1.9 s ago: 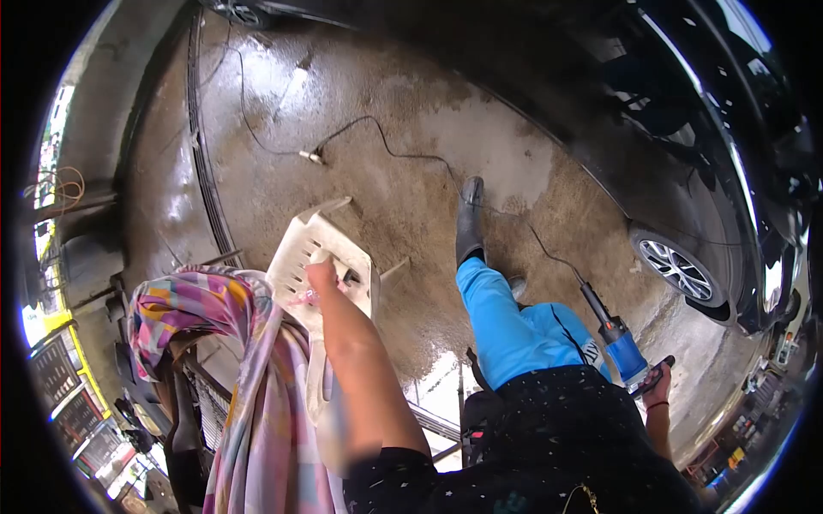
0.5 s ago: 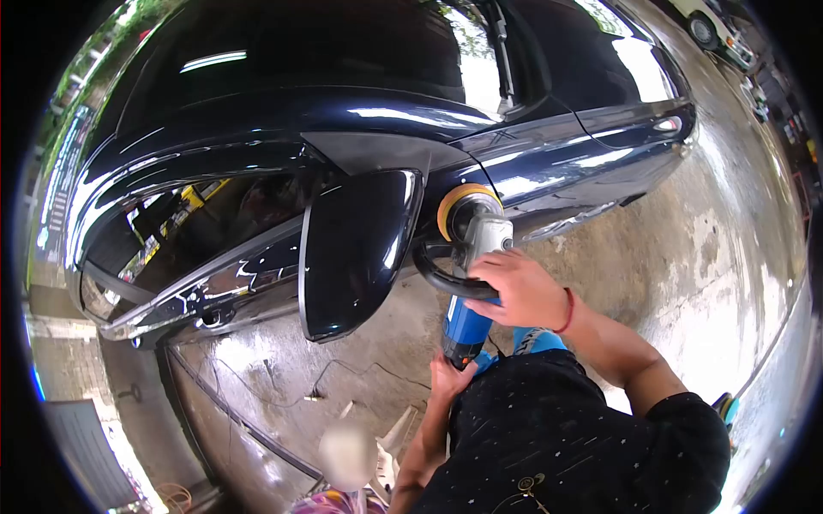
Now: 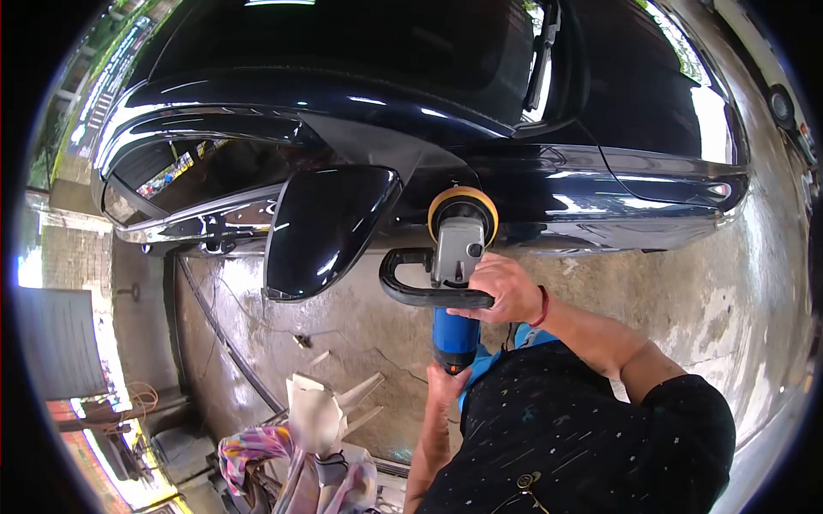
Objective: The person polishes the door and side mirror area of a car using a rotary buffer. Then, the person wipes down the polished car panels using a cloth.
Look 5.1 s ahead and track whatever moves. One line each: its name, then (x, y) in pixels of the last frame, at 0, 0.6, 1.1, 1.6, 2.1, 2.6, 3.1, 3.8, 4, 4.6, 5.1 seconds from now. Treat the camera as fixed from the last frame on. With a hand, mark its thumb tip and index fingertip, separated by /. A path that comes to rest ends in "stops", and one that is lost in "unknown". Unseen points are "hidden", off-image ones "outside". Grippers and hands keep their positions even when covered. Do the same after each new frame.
blue rotary buffer with orange pad: (457, 271) (450, 266) (414, 283) (400, 288) (457, 283) (454, 269) (453, 272) (454, 288) (423, 290) (373, 291) (422, 292)
left hand: (469, 365)/(459, 359) (480, 354)/(472, 354) (463, 349)/(457, 350) (448, 346)/(443, 344) (479, 360)/(470, 360) (475, 358)/(465, 359) (475, 358)/(464, 358) (477, 351)/(464, 342) (461, 351)/(453, 344) (427, 343)/(418, 335) (453, 356)/(446, 346)
right hand: (454, 309)/(475, 295) (452, 301)/(473, 281) (418, 324)/(433, 304) (399, 326)/(405, 306) (458, 317)/(482, 299) (470, 300)/(494, 280) (474, 302)/(497, 282) (471, 330)/(486, 310) (433, 331)/(446, 311) (369, 331)/(376, 312) (430, 336)/(446, 318)

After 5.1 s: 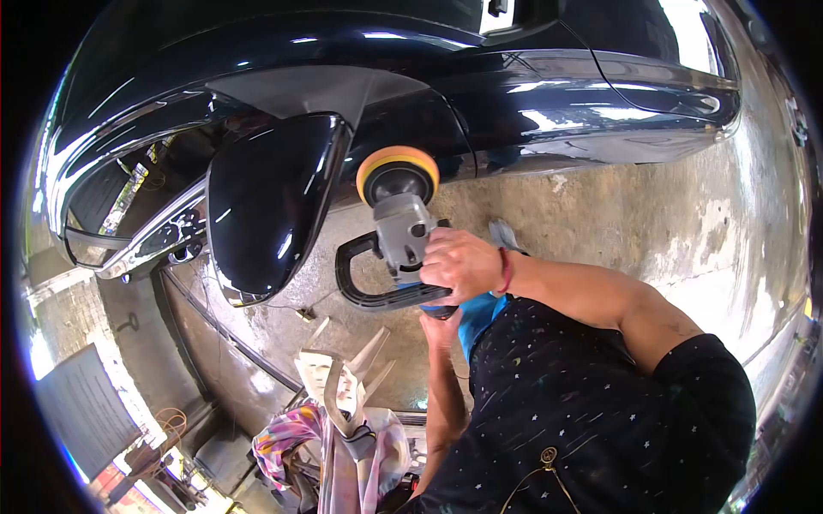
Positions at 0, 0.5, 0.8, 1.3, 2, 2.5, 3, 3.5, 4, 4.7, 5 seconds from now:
blue rotary buffer with orange pad: (408, 243) (417, 242) (364, 252) (335, 274) (398, 252) (309, 264) (318, 260) (319, 264) (314, 260) (430, 246) (430, 242)
left hand: (456, 303)/(445, 294) (463, 298)/(455, 291) (424, 291)/(411, 281) (398, 291)/(385, 282) (441, 281)/(431, 270) (374, 294)/(375, 288) (376, 299)/(376, 291) (369, 302)/(372, 295) (383, 300)/(375, 289) (455, 298)/(441, 284) (461, 299)/(446, 285)
right hand: (430, 301)/(444, 277) (451, 296)/(454, 273) (395, 295)/(396, 280) (354, 305)/(351, 287) (430, 288)/(441, 277) (340, 296)/(348, 290) (355, 298)/(362, 294) (360, 296)/(369, 292) (348, 299)/(359, 291) (496, 268)/(505, 255) (499, 271)/(510, 256)

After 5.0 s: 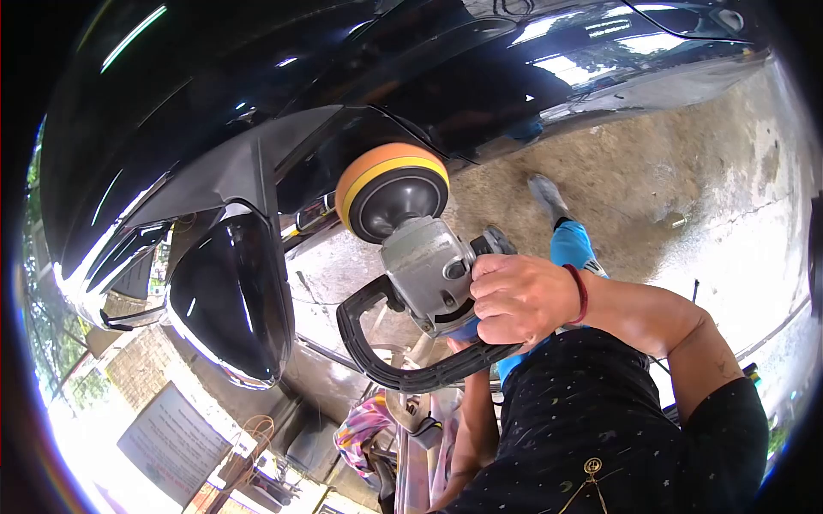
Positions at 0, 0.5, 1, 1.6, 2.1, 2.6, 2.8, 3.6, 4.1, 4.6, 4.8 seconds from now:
blue rotary buffer with orange pad: (431, 274) (418, 272) (409, 265) (424, 279) (385, 284) (392, 274) (382, 270) (400, 266) (401, 284) (422, 264) (426, 264)
left hand: (490, 312)/(472, 297) (500, 338)/(481, 329) (496, 341)/(477, 330) (504, 337)/(487, 327) (488, 330)/(474, 320) (497, 343)/(485, 331) (497, 354)/(476, 336) (500, 356)/(489, 344) (493, 339)/(479, 330) stops
right hand: (500, 336)/(510, 321) (491, 364)/(490, 330) (469, 369)/(505, 324) (473, 367)/(487, 345) (415, 370)/(406, 353) (410, 386)/(429, 349) (399, 390)/(416, 349) (419, 393)/(449, 345) (438, 376)/(443, 351) (470, 365)/(492, 328) (480, 362)/(502, 325)

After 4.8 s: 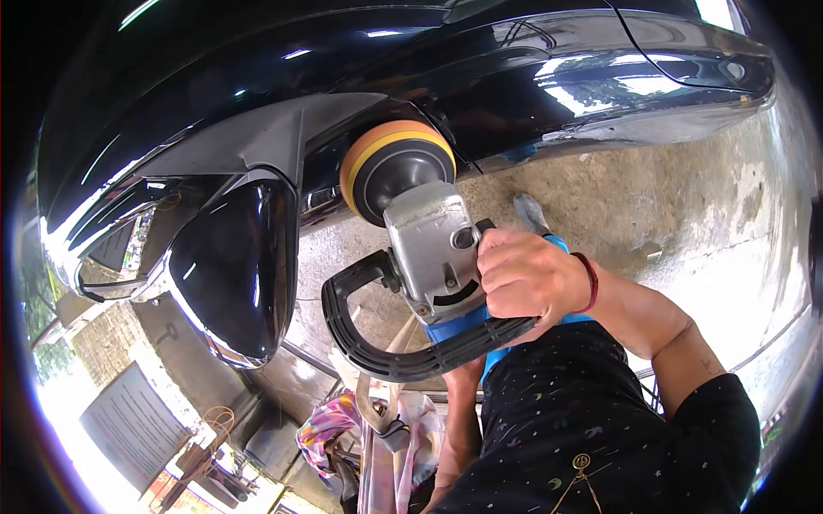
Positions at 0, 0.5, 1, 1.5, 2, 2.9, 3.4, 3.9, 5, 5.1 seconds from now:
blue rotary buffer with orange pad: (433, 254) (448, 267) (424, 251) (451, 268) (445, 262) (434, 272) (419, 269) (351, 289) (297, 289) (279, 296)
left hand: (485, 331)/(469, 324) (489, 333)/(473, 329) (480, 342)/(465, 329) (487, 341)/(473, 339) (489, 332)/(473, 325) (478, 314)/(455, 298) (470, 315)/(453, 302) (434, 314)/(423, 302) (331, 321)/(328, 312) (317, 323)/(313, 314)
right hand: (491, 337)/(514, 303) (496, 341)/(519, 309) (479, 348)/(499, 304) (496, 348)/(515, 315) (489, 343)/(514, 312) (455, 341)/(462, 328) (446, 340)/(449, 328) (372, 348)/(368, 340) (293, 346)/(292, 336) (270, 351)/(266, 342)

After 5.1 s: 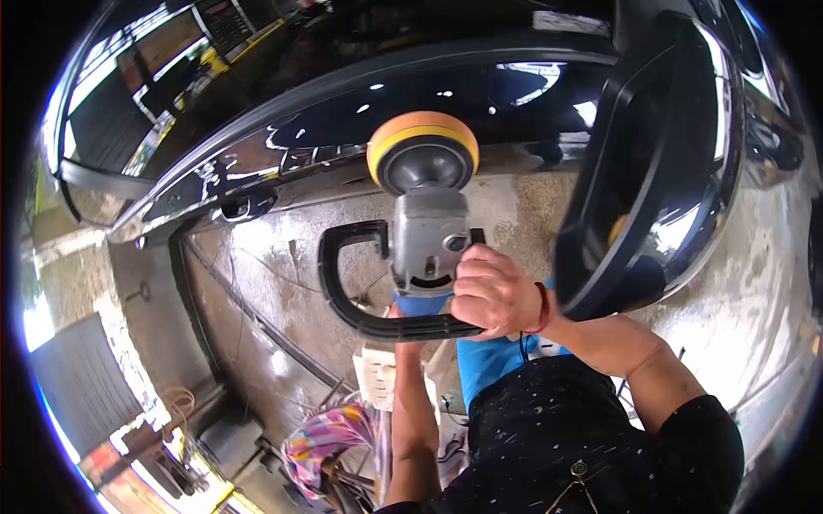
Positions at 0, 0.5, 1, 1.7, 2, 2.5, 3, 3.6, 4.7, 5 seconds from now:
blue rotary buffer with orange pad: (427, 244) (430, 242) (413, 226) (335, 243) (308, 245) (319, 244) (437, 233) (315, 248) (407, 224) (445, 217)
left hand: (434, 303)/(427, 290) (383, 321)/(362, 293) (355, 331)/(337, 304) (320, 319)/(305, 295) (311, 312)/(298, 292) (308, 311)/(294, 290) (362, 301)/(338, 272) (295, 307)/(280, 284) (331, 295)/(315, 269) (350, 291)/(332, 264)
right hand: (459, 323)/(471, 302) (418, 346)/(465, 323) (404, 314)/(454, 316) (307, 339)/(323, 320) (285, 337)/(297, 315) (298, 329)/(309, 319) (453, 311)/(481, 325) (301, 323)/(312, 324) (417, 308)/(439, 313) (468, 301)/(490, 310)

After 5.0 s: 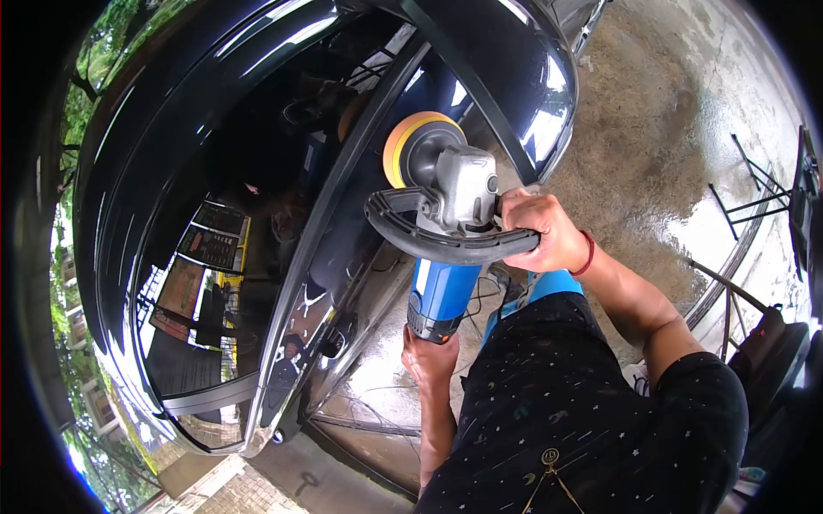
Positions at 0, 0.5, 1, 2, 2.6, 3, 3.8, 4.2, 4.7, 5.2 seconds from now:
blue rotary buffer with orange pad: (454, 221) (457, 215) (443, 239) (402, 299) (399, 305) (373, 332) (369, 334) (376, 314) (420, 252) (380, 316)
left hand: (449, 325)/(422, 318) (449, 323)/(421, 316) (449, 334)/(420, 326) (441, 376)/(425, 374) (461, 383)/(447, 381) (448, 399)/(444, 403) (447, 399)/(443, 404) (445, 391)/(439, 395) (461, 357)/(448, 351) (447, 388)/(438, 389)
right hand: (504, 250)/(520, 241) (506, 243)/(527, 233) (491, 275)/(501, 262) (413, 361)/(422, 336) (389, 371)/(409, 344) (361, 397)/(375, 368) (355, 391)/(369, 368) (362, 376)/(373, 351) (411, 303)/(432, 282) (373, 377)/(388, 353)

